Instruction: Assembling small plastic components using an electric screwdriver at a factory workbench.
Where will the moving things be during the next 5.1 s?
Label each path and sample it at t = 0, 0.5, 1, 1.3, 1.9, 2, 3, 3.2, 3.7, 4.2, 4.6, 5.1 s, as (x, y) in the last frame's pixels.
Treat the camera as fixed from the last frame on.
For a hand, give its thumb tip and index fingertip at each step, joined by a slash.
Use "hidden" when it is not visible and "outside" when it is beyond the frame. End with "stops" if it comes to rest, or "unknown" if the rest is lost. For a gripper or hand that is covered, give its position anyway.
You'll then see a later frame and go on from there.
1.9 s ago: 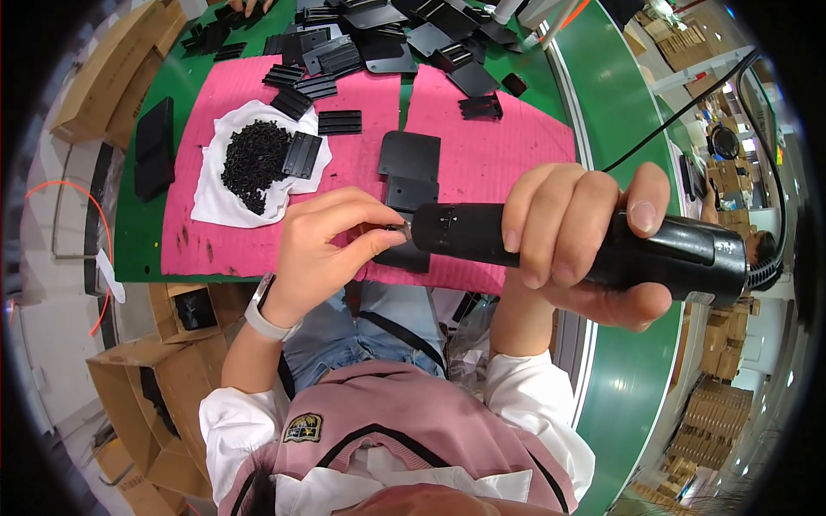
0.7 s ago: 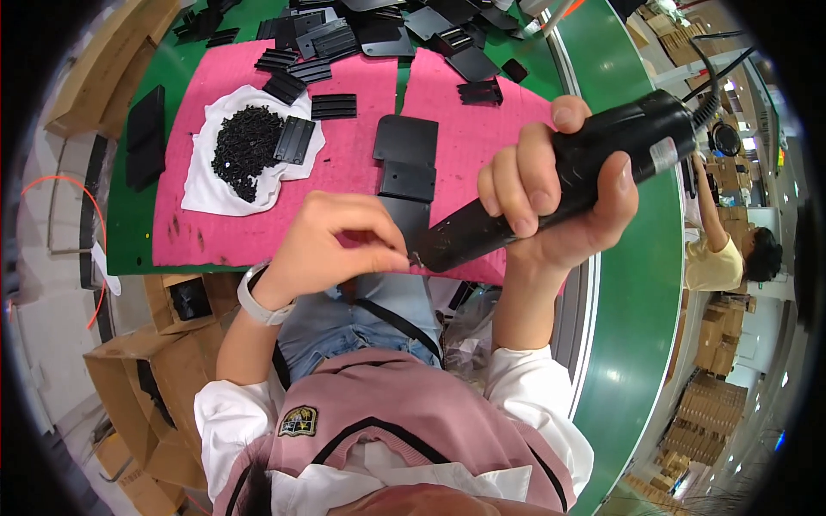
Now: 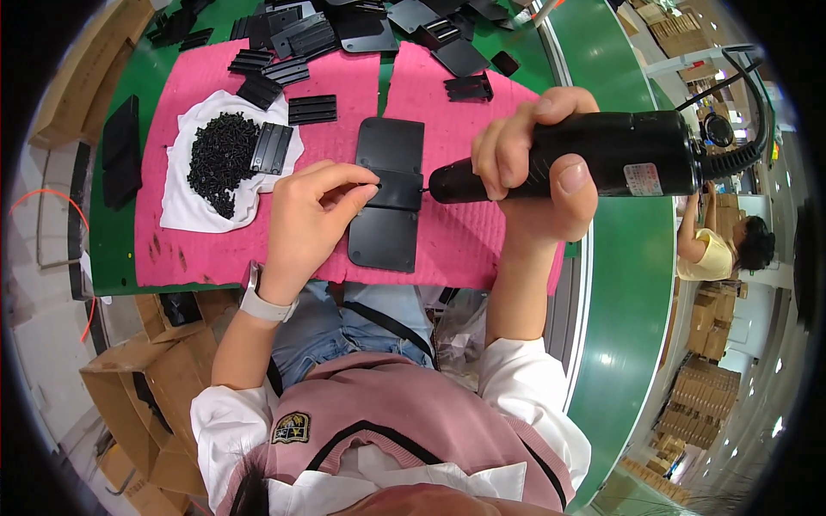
black electric screwdriver: (553, 165) (548, 146) (546, 178) (569, 209) (554, 160) (549, 144) (480, 116) (458, 144) (556, 160) stops
black plastic winged bracket: (387, 193) (387, 193) (387, 193) (387, 193) (387, 193) (387, 193) (387, 193) (387, 193) (364, 206) (299, 272) (154, 354) hidden
left hand: (367, 191)/(367, 181) (372, 192)/(371, 182) (370, 189)/(369, 185) (382, 230)/(386, 221) (359, 204)/(355, 173) (355, 175)/(347, 162) (373, 181)/(360, 173) (372, 179)/(359, 166) (349, 225)/(325, 185) (271, 299)/(243, 240) (131, 347)/(146, 335) (149, 432)/(156, 424)

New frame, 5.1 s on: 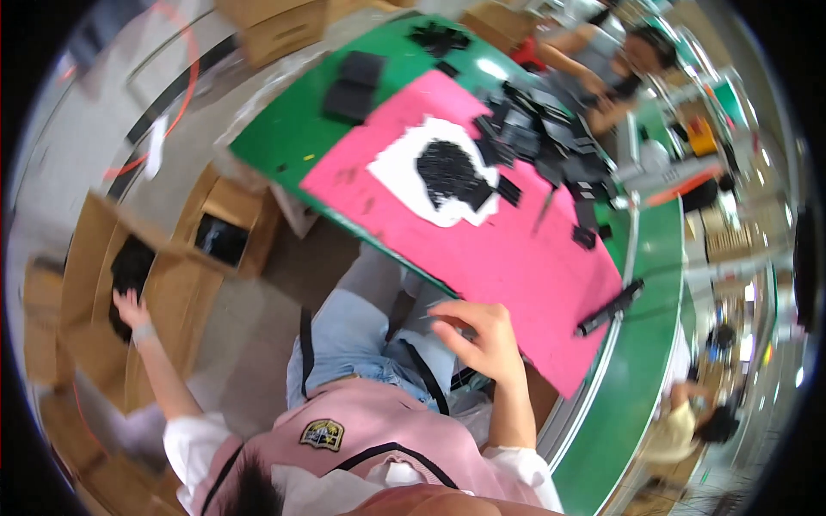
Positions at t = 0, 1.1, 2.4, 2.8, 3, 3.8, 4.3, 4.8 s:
black electric screwdriver: (610, 307) (610, 307) (610, 307) (610, 307) (610, 307) (614, 305) (659, 326) (645, 323)
black plastic winged bracket: hidden (464, 219) (493, 238) (512, 263) (531, 288) stops
small black plastic cover plate: hidden hidden (520, 244) (522, 265) (536, 285) (541, 293) stops
left hand: (114, 289)/(123, 290) (440, 217)/(443, 190) (490, 218)/(492, 216) (515, 263)/(513, 247) (511, 238)/(510, 226) (522, 257)/(528, 247) (539, 303)/(540, 297) (539, 318)/(544, 291)
right hand: (442, 324)/(440, 311) (456, 288)/(484, 244) (518, 234)/(508, 230) (523, 261)/(536, 240) (543, 280)/(554, 277) (612, 294)/(624, 296) (685, 361)/(689, 299) (681, 346)/(672, 300)

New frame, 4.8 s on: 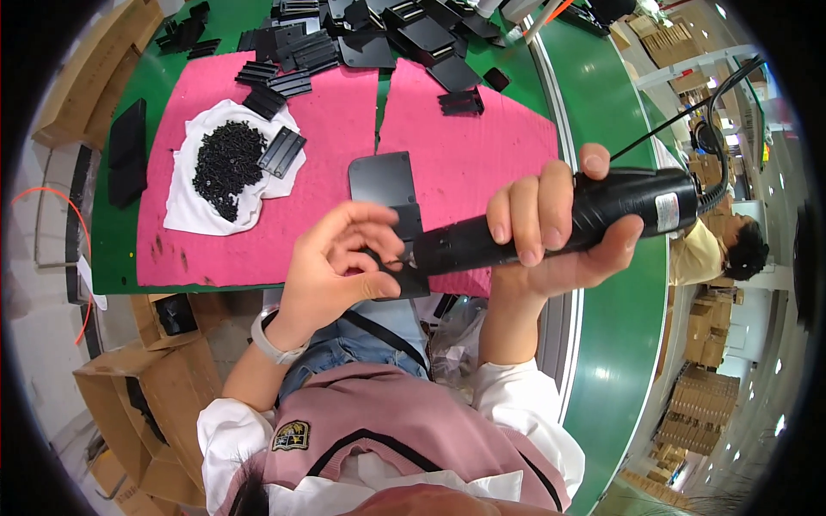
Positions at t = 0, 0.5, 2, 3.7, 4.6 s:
black electric screwdriver: (555, 219) (556, 194) (583, 263) (539, 249) (518, 190)
left hand: (398, 269)/(392, 226) (377, 223)/(350, 185) (218, 160)/(207, 157) (346, 247)/(349, 247) (374, 220)/(362, 190)
right hand: (652, 226)/(599, 148) (571, 216)/(536, 137) (585, 320)/(601, 230) (623, 294)/(567, 216) (509, 215)/(464, 139)

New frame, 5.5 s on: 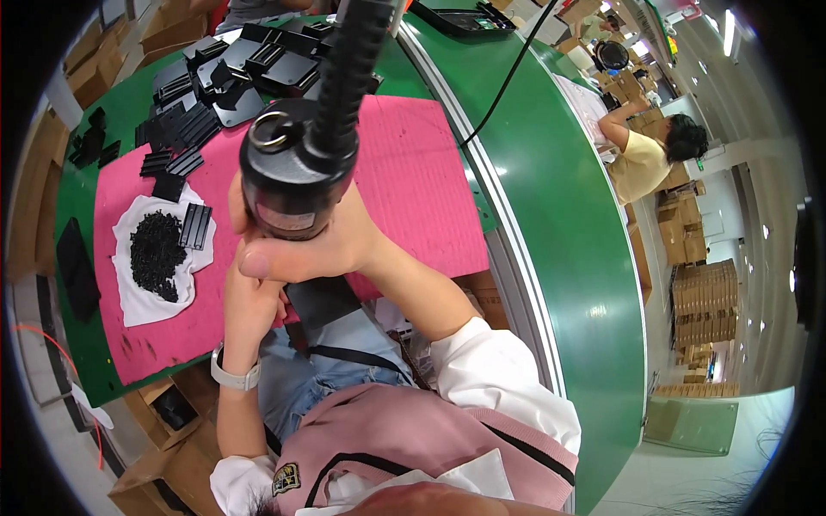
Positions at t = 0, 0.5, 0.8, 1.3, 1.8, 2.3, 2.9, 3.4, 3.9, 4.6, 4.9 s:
black electric screwdriver: (297, 181) (276, 185) (255, 219) (381, 118) (430, 144) stops
black plastic winged bracket: (316, 288) (316, 288) (316, 288) (313, 262) (307, 331) (228, 395) hidden hidden hidden hidden hidden
black plastic winged bracket: hidden hidden hidden hidden hidden hidden hidden hidden (213, 105) (218, 228) (221, 228)
small black plastic cover plate: hidden hidden hidden hidden hidden hidden hidden hidden hidden (213, 119) (235, 164)
left hand: (280, 263)/(276, 253) (271, 276)/(273, 268) (270, 272)/(271, 277) (295, 277)/(261, 234) (259, 315)/(236, 284) (226, 326)/(238, 318) outside (103, 443)/(101, 437) (163, 246)/(158, 225) (198, 229)/(195, 203) (194, 225)/(200, 202)
right hand: (240, 273)/(242, 212) (245, 278)/(240, 215) (240, 301)/(237, 237) (349, 139)/(358, 95) (310, 313)/(282, 276) (326, 295)/(328, 307) (282, 323)/(283, 323) (222, 114)/(232, 59) (229, 132)/(229, 99) (229, 123)/(219, 103) (244, 170)/(247, 153)

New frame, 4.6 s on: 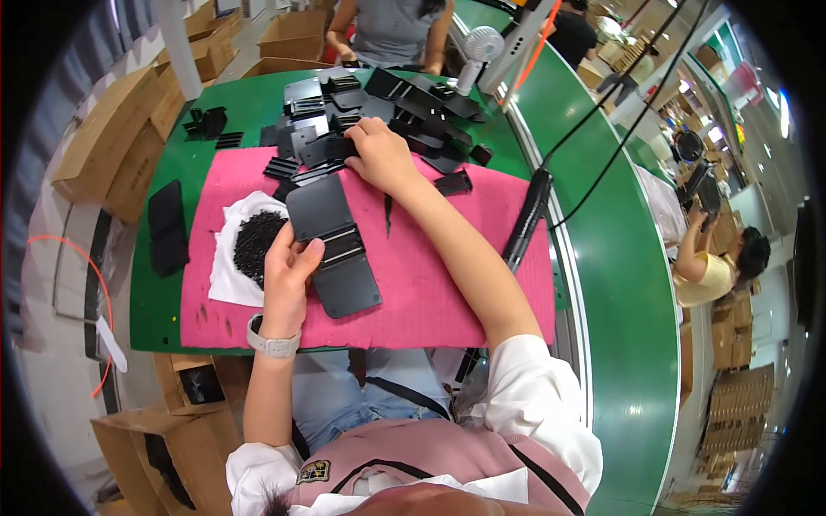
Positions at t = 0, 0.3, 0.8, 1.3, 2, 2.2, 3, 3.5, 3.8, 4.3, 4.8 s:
black electric screwdriver: (527, 221) (527, 221) (527, 221) (527, 221) (527, 221) (527, 221) (520, 215) (518, 256) (509, 263) (514, 243) (488, 224)
black plastic winged bracket: (334, 246) (336, 247) (342, 258) (346, 263) (386, 278) stops
small black plastic cover plate: (343, 147) (370, 198) (346, 261) (349, 260) (391, 273) stops
left hand: (319, 241)/(317, 217) (316, 236)/(322, 218) (326, 241)/(331, 221) (340, 248)/(345, 232) (257, 231)/(252, 227) (257, 225)/(253, 225) (350, 261)/(362, 263) (370, 282)/(381, 287) (375, 293)/(379, 291) (358, 263)/(355, 254) (378, 271)/(367, 262)
right hand: (355, 156)/(350, 135) (372, 205)/(381, 192) (363, 273)/(362, 257) (365, 277)/(361, 256) (456, 262)/(457, 245) (527, 231)/(545, 219) (559, 232)/(498, 135) (572, 257)/(537, 198) (554, 270)/(509, 212) (519, 243)/(496, 196) (436, 236)/(449, 207)

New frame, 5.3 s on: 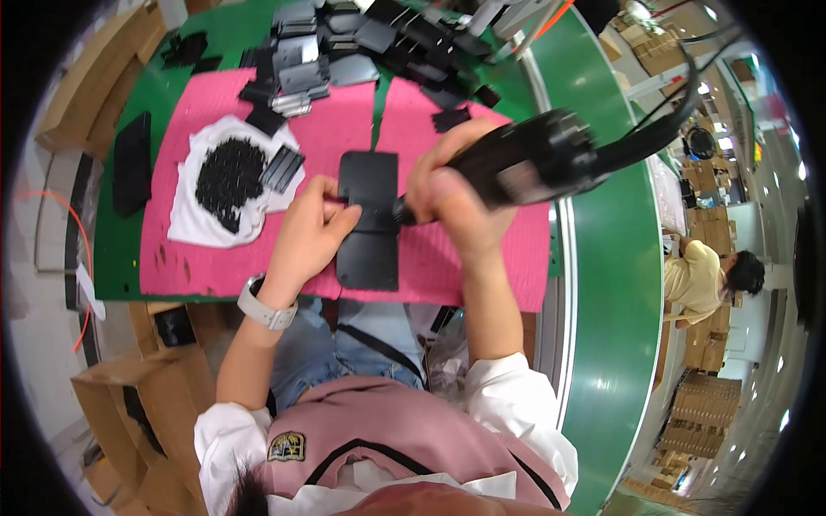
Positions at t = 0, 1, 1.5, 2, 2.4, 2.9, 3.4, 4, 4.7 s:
black electric screwdriver: (497, 168) (565, 257) (537, 266) (503, 264) (475, 171) (434, 137) (405, 151) (505, 186) (376, 302)
black plastic winged bracket: (368, 219) (368, 219) (368, 219) (368, 219) (368, 219) (368, 219) (368, 219) (339, 215) (220, 346)
small black plastic cover plate: (376, 215) (376, 215) (376, 215) (376, 215) (376, 215) (376, 215) (361, 213) (343, 209) hidden
left hand: (354, 211)/(342, 198) (342, 243)/(341, 240) (337, 249)/(335, 261) (343, 267)/(340, 269) (341, 196)/(331, 182) (352, 211)/(342, 201) (351, 213)/(340, 198) (329, 236)/(303, 207) (203, 336)/(212, 343)
right hand: (418, 179)/(434, 162) (606, 276)/(574, 212) (583, 290)/(553, 215) (573, 297)/(521, 212) (436, 171)/(442, 128) (355, 161)/(378, 132) (328, 184)/(350, 154) (465, 200)/(490, 149) (283, 362)/(263, 320)

